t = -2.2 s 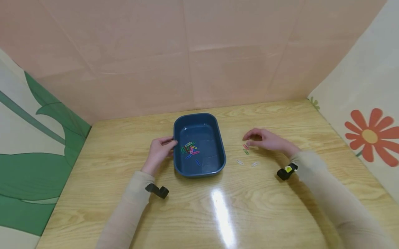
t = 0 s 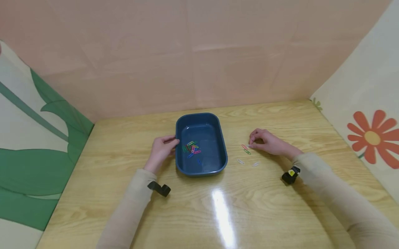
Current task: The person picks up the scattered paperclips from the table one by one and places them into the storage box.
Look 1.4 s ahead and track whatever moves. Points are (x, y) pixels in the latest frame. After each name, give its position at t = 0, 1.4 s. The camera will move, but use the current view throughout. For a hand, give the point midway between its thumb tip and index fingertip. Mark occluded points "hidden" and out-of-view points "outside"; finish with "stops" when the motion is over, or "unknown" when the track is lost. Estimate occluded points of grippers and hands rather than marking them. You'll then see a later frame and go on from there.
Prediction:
yellow paperclip: (249, 146) (236, 122)
right hand: (258, 147) (243, 120)

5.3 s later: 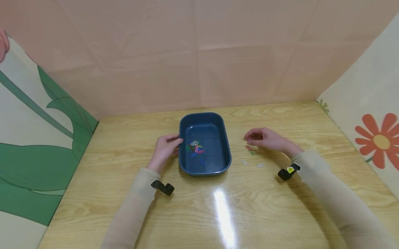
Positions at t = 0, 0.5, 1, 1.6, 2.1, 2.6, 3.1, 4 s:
red paperclip: (248, 148) (247, 147) (246, 147) (246, 146) (247, 148) (247, 147) (243, 136) (197, 137)
right hand: (254, 141) (254, 144) (254, 144) (253, 145) (255, 147) (255, 147) (251, 133) (204, 131)

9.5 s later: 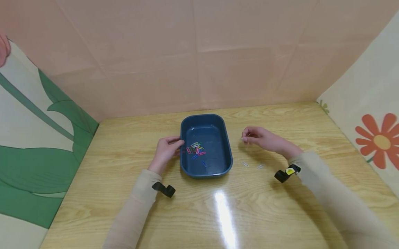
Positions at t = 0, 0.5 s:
green paperclip: (243, 140) (225, 130)
right hand: (251, 139) (235, 130)

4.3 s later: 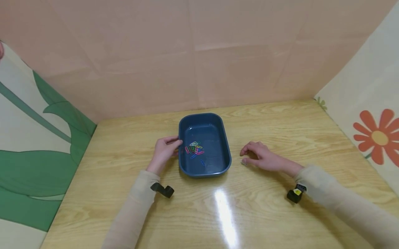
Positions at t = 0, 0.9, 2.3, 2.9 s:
white paperclip: (243, 163) (242, 161) (239, 141) (208, 131)
right hand: (250, 159) (250, 161) (248, 140) (217, 131)

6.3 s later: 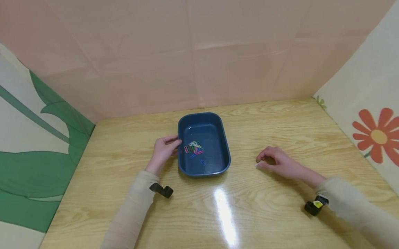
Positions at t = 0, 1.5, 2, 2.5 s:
white paperclip: (257, 165) (253, 148) (218, 131) (198, 134)
right hand: (266, 164) (260, 145) (225, 130) (205, 131)

